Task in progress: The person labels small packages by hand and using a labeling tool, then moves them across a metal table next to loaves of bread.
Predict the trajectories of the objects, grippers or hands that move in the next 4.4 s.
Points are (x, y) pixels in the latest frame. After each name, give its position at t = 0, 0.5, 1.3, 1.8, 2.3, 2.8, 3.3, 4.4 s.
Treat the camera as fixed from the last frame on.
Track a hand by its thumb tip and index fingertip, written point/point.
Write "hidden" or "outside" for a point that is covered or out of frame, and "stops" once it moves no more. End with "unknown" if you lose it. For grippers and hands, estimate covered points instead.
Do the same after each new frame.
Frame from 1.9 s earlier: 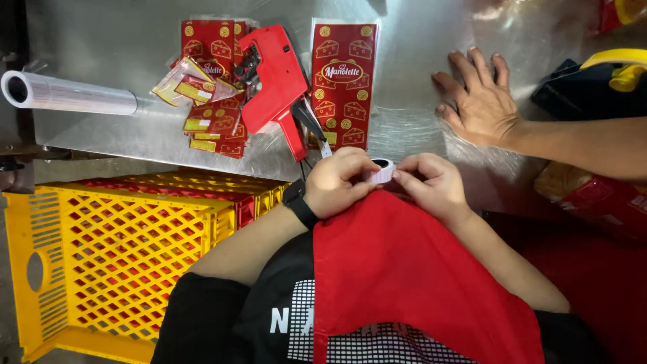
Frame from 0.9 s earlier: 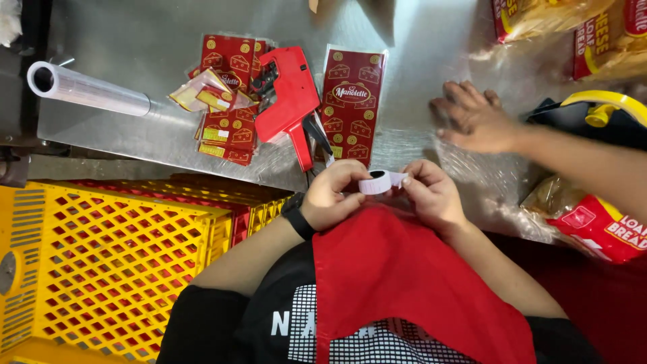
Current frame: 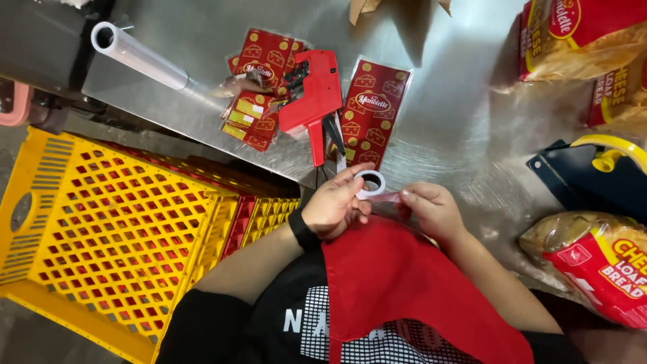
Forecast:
red price labeling gun: (313, 96) (313, 96) (313, 96) (313, 96) (313, 96) (342, 94) (331, 97) (363, 102)
small white label roll: (369, 183) (356, 182) (323, 165) (324, 165) (284, 164) hidden hidden hidden
short white label strip: hidden hidden (435, 207) (437, 235) (452, 226) (440, 223) (441, 232) hidden
left hand: (359, 179)/(372, 167) (345, 176)/(361, 166) (310, 161)/(327, 150) (320, 142)/(335, 149) (284, 153)/(291, 149) (327, 108)/(313, 94) (325, 140)/(313, 114) (344, 144)/(335, 111)
right hand: (404, 194)/(400, 206) (396, 190)/(392, 189) (454, 220)/(449, 214) (435, 244)/(440, 240) (450, 226)/(460, 227) (461, 217)/(464, 224) (443, 235)/(445, 230) (387, 189)/(409, 157)

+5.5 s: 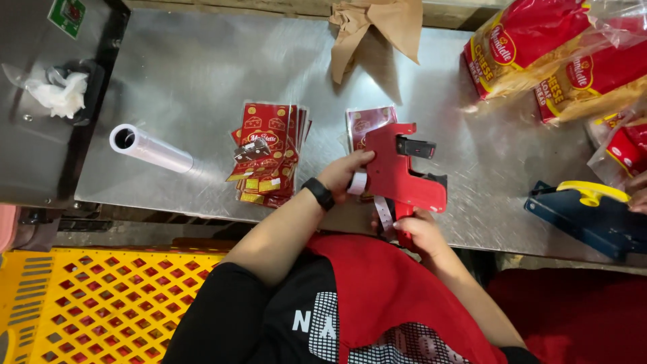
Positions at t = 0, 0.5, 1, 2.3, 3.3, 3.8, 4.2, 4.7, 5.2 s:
red price labeling gun: (396, 172) (409, 172) (405, 180) (394, 180) (387, 179) (375, 186) (377, 192) (373, 177) (406, 182)
small white label roll: (357, 183) (359, 197) (356, 183) (389, 216) outside hidden hidden hidden hidden
tall stack of white label rolls: (152, 150) (152, 150) (152, 150) (152, 150) (152, 150) (152, 150) (152, 150) (153, 148) outside
left hand: (372, 154)/(385, 158) (383, 178)/(389, 167) (353, 161)/(359, 162) (390, 233)/(391, 209) outside unknown
right hand: (400, 226)/(385, 209) (417, 228)/(395, 207) (425, 233)/(406, 209) (394, 220)/(413, 189) (393, 200)/(382, 215) (388, 221)/(397, 239) (395, 231)/(403, 246) (392, 220)/(401, 226) (416, 231)/(427, 230)

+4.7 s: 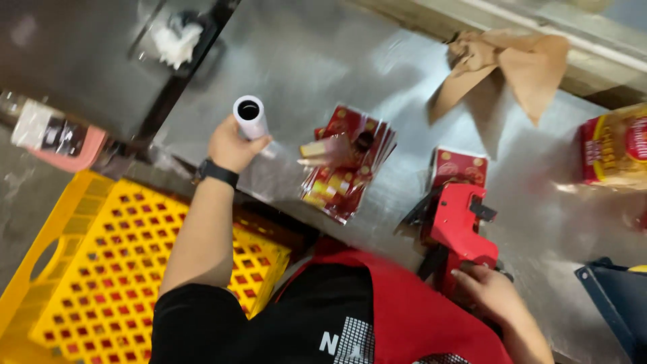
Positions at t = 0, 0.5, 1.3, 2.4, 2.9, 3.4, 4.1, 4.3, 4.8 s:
red price labeling gun: (458, 224) (483, 236) (499, 239) (552, 243) (552, 243) (536, 228) (528, 232) (526, 233) (547, 237)
tall stack of white label rolls: (253, 123) outside outside (642, 27) stops
white label roll: hidden hidden (425, 16) (526, 248) (526, 258) (518, 255) (503, 263) (502, 266) (514, 278)
left hand: (271, 144)/(254, 121) outside outside (509, 249)/(522, 228) (506, 231)/(518, 214) (466, 241)/(464, 183) (457, 267)/(477, 184) (446, 262)/(477, 185) (456, 242)/(484, 192)
right hand: (456, 273)/(461, 282) (471, 291)/(481, 293) (478, 297)/(486, 295) (534, 265)/(546, 240) (528, 265)/(534, 248) (532, 263)/(534, 249) (511, 269)/(520, 265) (507, 272)/(517, 267) (524, 288)/(532, 278)

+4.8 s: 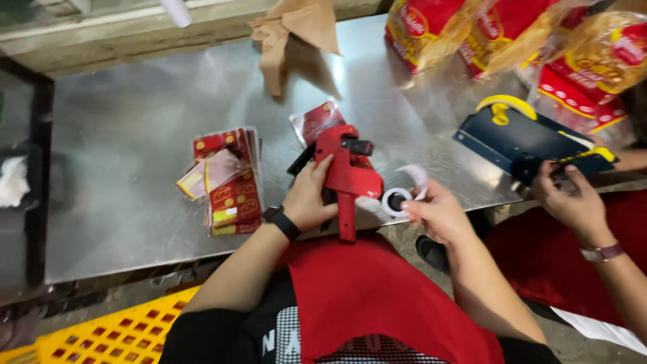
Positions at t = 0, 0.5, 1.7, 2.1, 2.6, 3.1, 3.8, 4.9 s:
red price labeling gun: (346, 170) (361, 194) (367, 201) (364, 201) (365, 201) (365, 202) (368, 205) (371, 200)
white label roll: (397, 202) (399, 259) (404, 284) (405, 288) (406, 286) (402, 289) (403, 291) (409, 286)
left hand: (339, 206)/(328, 154) (356, 234)/(340, 169) (351, 237)/(345, 179) stops
right hand: (406, 205)/(410, 194) (399, 216)/(404, 199) (388, 224)/(380, 219) (388, 232)/(385, 216) (391, 230)/(395, 217) (398, 233)/(407, 221) (386, 236)/(386, 220) (400, 230)/(398, 214)

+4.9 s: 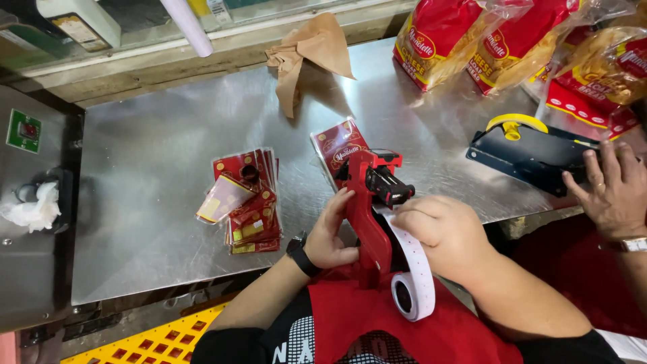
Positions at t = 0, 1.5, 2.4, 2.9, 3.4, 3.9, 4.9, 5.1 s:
red price labeling gun: (369, 210) (359, 205) (356, 196) (360, 194) (366, 185) (392, 189) (392, 192) (392, 195)
white label roll: (411, 295) (400, 265) (375, 219) (394, 202) (408, 195) (424, 189) (429, 191) (430, 192)
left hand: (358, 250)/(350, 194) (363, 246)/(345, 187) (369, 242)/(333, 182) (377, 235)/(334, 185) (374, 223)/(328, 171) (356, 186)/(353, 171) (361, 207)/(358, 199) (359, 207)/(357, 206)
right hand: (401, 240)/(398, 225) (414, 256)/(406, 206) (371, 268)/(371, 206) (378, 264)/(401, 191) (393, 208)/(412, 174) (430, 198)/(419, 180) (436, 204)/(423, 187) (437, 207)/(426, 188)

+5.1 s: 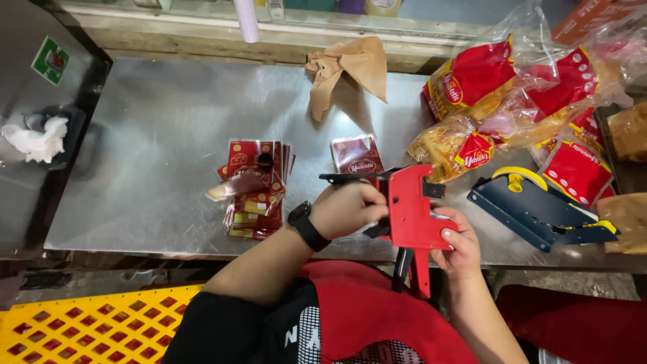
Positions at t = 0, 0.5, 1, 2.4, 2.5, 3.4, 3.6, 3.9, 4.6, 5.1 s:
red price labeling gun: (410, 210) (407, 208) (372, 204) (409, 209) (410, 209) (407, 198) (408, 198) (404, 202) stops
left hand: (385, 212)/(381, 211) (374, 177)/(372, 173) (362, 161)/(369, 164) (403, 177)/(410, 179) (403, 178)/(410, 180) (404, 162)/(408, 166) (410, 159)/(413, 162) (408, 167)/(408, 164) (403, 225)/(409, 149) (402, 202)/(414, 152)
right hand: (445, 232)/(438, 213) (432, 225)/(411, 201) (405, 199)/(407, 186) (441, 194)/(429, 185) (442, 193)/(427, 182) (443, 249)/(449, 238) (466, 229)/(460, 218) (410, 190)/(419, 177) (424, 163)/(426, 163) (418, 185)/(420, 184)

